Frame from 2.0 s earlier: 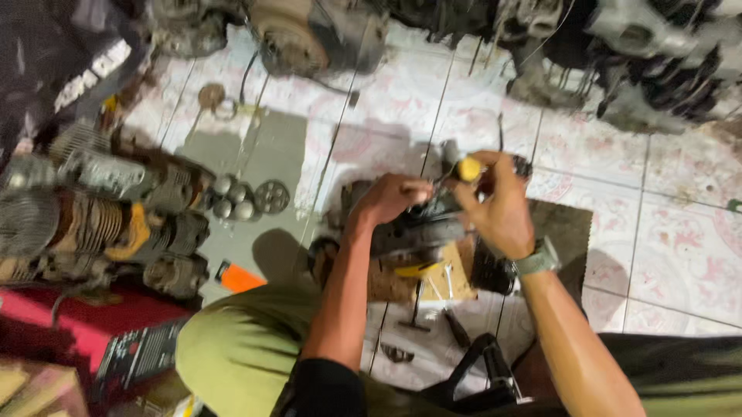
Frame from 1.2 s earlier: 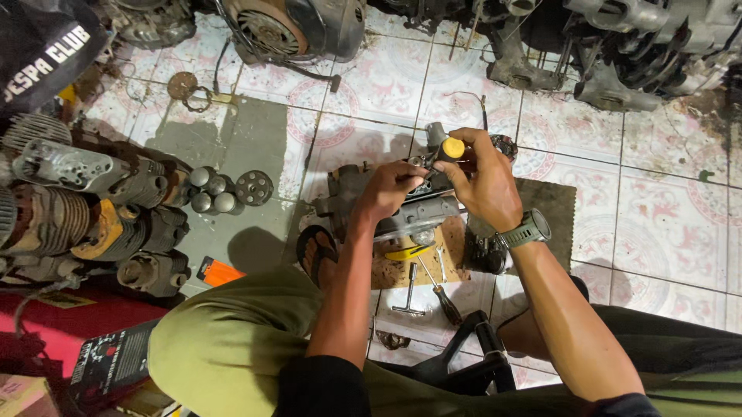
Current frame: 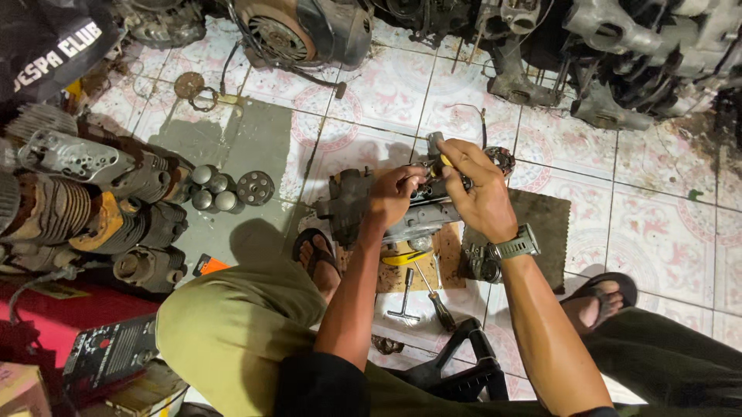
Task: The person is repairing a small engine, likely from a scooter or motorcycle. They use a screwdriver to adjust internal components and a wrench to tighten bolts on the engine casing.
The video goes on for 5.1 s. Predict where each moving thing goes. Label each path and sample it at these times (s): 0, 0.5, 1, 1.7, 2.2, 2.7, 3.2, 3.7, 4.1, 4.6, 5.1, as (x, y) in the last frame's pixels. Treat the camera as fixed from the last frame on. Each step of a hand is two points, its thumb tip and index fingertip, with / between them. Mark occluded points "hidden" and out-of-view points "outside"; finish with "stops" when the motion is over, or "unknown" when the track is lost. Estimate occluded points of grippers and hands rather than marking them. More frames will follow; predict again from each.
left hand: (415, 178)/(427, 171) (417, 177)/(428, 169) (415, 178)/(426, 170) (392, 170)/(402, 160) (389, 171)/(400, 161) (394, 169)/(404, 159) (422, 180)/(429, 171) (421, 181)/(428, 174) (425, 183)/(428, 176) stops

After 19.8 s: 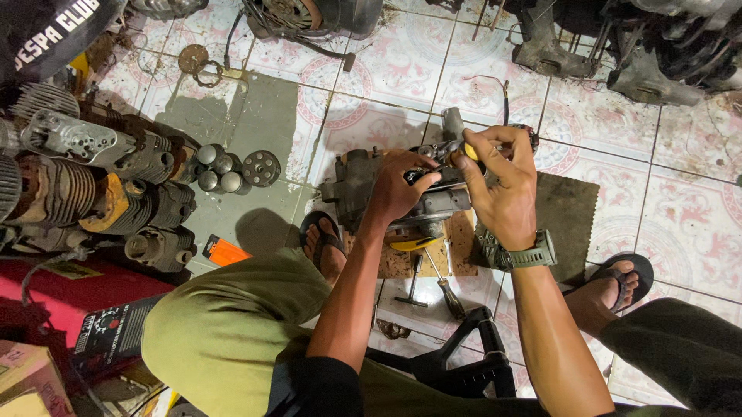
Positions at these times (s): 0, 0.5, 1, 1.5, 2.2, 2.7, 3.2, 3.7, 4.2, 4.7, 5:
yellow and black screwdriver: (464, 153) (460, 150) (460, 150) (457, 148) (448, 151) (443, 150) (448, 152) (450, 150) stops
left hand: (440, 171)/(438, 161) (437, 170)/(436, 161) (435, 169)/(436, 159) (421, 168)/(436, 158) (420, 181)/(428, 171) (425, 179)/(427, 173) stops
right hand: (466, 157)/(468, 129) (468, 158)/(463, 125) (470, 156)/(466, 122) (463, 153)/(461, 123) (450, 156)/(446, 128) (454, 157)/(442, 126) (452, 159)/(450, 126) (459, 155)/(450, 124) (459, 157)/(454, 127) (461, 156)/(449, 126) (462, 156)/(455, 117)

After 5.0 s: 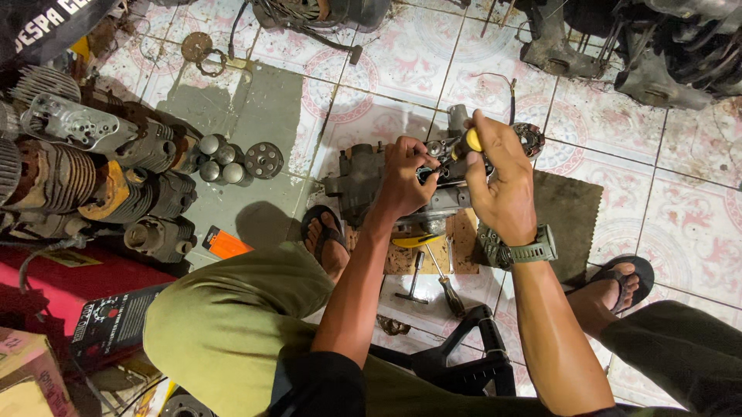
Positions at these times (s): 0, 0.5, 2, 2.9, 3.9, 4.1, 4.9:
right hand: (476, 151)/(471, 111) (466, 155)/(466, 123) (458, 156)/(469, 121) (464, 157)/(472, 119) (471, 151)/(475, 114) (468, 156)/(471, 124) (481, 151)/(473, 113)

